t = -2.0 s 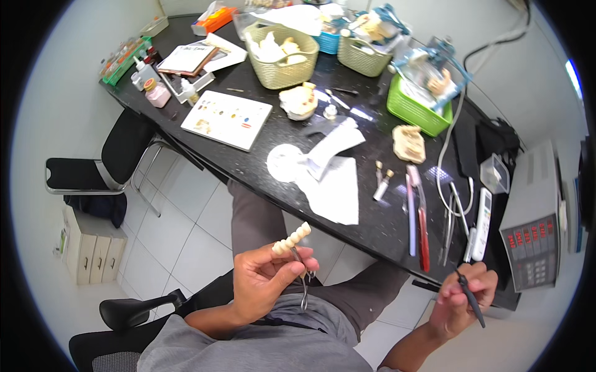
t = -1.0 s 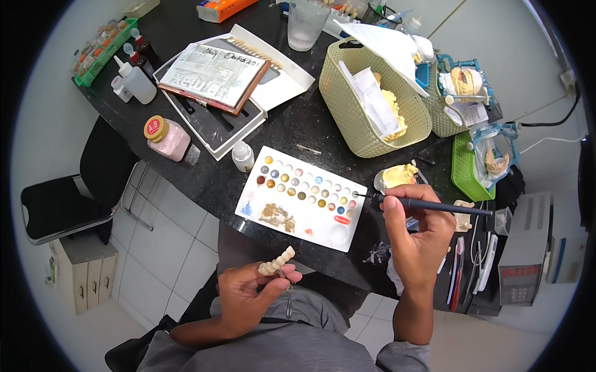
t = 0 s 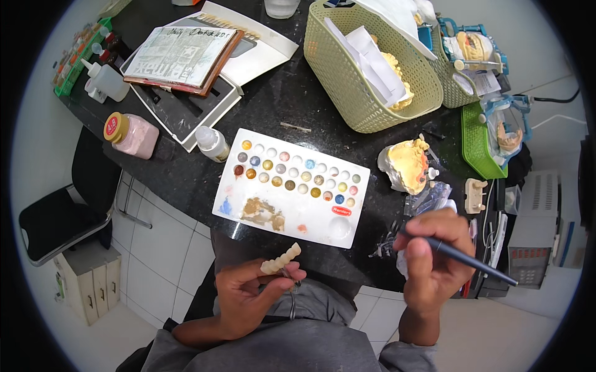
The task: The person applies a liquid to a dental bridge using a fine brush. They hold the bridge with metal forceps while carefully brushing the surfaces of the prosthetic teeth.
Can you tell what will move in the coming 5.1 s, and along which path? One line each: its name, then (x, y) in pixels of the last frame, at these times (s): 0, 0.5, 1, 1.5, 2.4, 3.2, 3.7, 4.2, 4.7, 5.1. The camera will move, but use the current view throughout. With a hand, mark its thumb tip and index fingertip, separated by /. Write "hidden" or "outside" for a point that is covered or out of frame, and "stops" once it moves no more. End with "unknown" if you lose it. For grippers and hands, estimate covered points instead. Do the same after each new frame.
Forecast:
dark-handled fine brush: (453, 254) (413, 266) (418, 262) (415, 269) (378, 294) (377, 293) (411, 287) (406, 282) (371, 297) (371, 296)
ivory dental bridge: (281, 260) (283, 260) (285, 256) (287, 252) (297, 247) stops
right hand: (406, 234)/(412, 225) (376, 254)/(381, 247) (379, 253)/(383, 247) (380, 259)/(384, 254) (359, 286)/(369, 275) (354, 284)/(360, 275) (393, 270)/(394, 262) (384, 265)/(387, 259) (350, 290)/(359, 276) (352, 287)/(359, 277)

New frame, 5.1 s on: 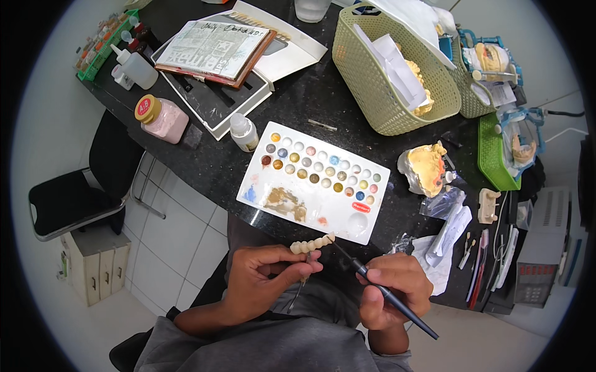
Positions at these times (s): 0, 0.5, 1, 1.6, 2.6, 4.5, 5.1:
dark-handled fine brush: (384, 292) (384, 296) (379, 298) (383, 299) (412, 284) (373, 293) (424, 274)
right hand: (366, 282)/(373, 271) (363, 287)/(371, 273) (359, 281)/(365, 274) (362, 280)/(368, 274) (391, 263)/(397, 256) (355, 283)/(366, 276) (402, 258)/(407, 253)

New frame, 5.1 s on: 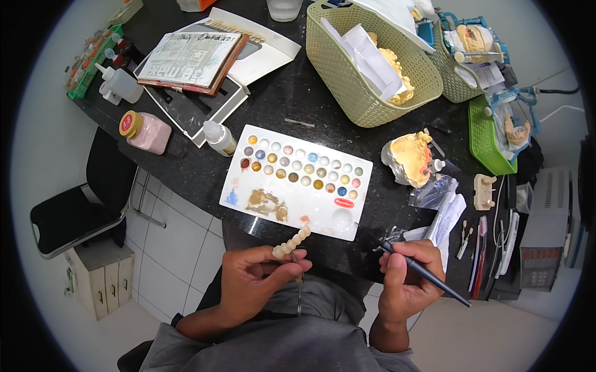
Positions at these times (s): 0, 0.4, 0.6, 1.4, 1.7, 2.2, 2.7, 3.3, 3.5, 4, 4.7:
dark-handled fine brush: (416, 268) (417, 271) (414, 274) (360, 292) (362, 291) (365, 294) (359, 294) (366, 297) (370, 293) (364, 292) (360, 293)
right hand: (392, 252)/(398, 247) (390, 257)/(395, 250) (387, 260)/(391, 255) (340, 278)/(347, 270) (342, 278)/(349, 270) (342, 280)/(348, 272) (338, 281)/(344, 272) (346, 283)/(352, 276) (349, 284)/(358, 271) (344, 282)/(352, 273) (341, 282)/(349, 272)

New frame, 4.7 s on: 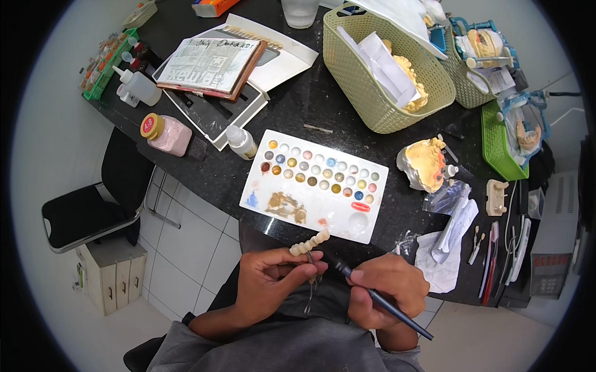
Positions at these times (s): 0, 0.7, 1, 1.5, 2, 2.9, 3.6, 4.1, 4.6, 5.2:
dark-handled fine brush: (373, 295) (428, 259) (427, 259) (376, 294) (371, 295) (371, 293) (375, 294) (371, 295) (378, 297) (380, 296)
right hand: (355, 284)/(364, 274) (397, 244)/(404, 238) (395, 247)/(402, 241) (362, 291)/(373, 278) (352, 285)/(360, 277) (351, 283)/(360, 273) (356, 283)/(362, 274) (355, 284)/(362, 275) (360, 286)/(366, 278) (359, 283)/(364, 274)

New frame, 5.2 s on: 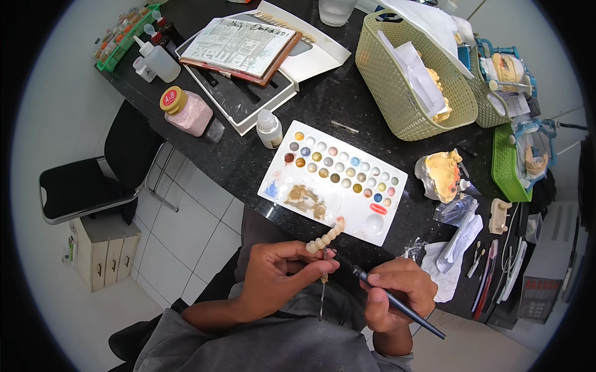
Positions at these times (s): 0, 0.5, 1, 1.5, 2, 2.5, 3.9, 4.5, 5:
dark-handled fine brush: (389, 298) (393, 304) (386, 295) (381, 291) (381, 297) (385, 298) (394, 302) (398, 308) (398, 309)
ivory dental bridge: (326, 238) (326, 237) (329, 237) (329, 237) (328, 238) (327, 239) (327, 241) (307, 235) (310, 235)
metal forceps: (324, 279) (325, 279) (325, 278) (325, 279) (325, 279) (325, 279) (325, 279) (300, 266) (303, 268)
right hand: (370, 284)/(376, 275) (375, 293)/(378, 287) (372, 287)/(378, 277) (365, 282)/(373, 272) (364, 285)/(371, 277) (369, 287)/(375, 277) (379, 298)/(387, 286) (387, 304)/(391, 294) (385, 305)/(389, 296)

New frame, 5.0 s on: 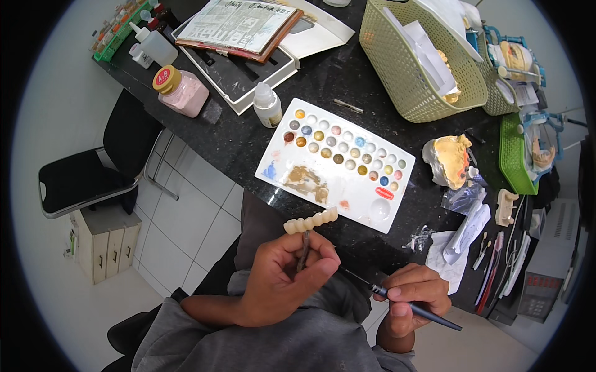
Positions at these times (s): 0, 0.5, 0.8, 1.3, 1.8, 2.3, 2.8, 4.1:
dark-handled fine brush: (403, 302) (410, 301) (425, 298) (440, 267) (435, 261) (406, 289) (397, 292) (389, 292)
ivory dental bridge: (311, 221) (314, 222) (313, 224) (327, 246) (336, 242) (339, 228) stops
metal forceps: (303, 257) (305, 255) (304, 256) (317, 256) (329, 256) (332, 276) stops
left hand: (334, 262)/(334, 255) (336, 262)/(336, 257) (329, 260)/(334, 251) (318, 265)/(326, 252) (327, 263)/(334, 248) (337, 261)/(338, 249) stops
right hand: (390, 297)/(394, 288) (401, 296)/(403, 286) (417, 292)/(423, 276) (418, 246)/(423, 243) (410, 242)/(416, 237) (386, 279)/(400, 268) (376, 276)/(385, 267) (367, 278)/(378, 268)

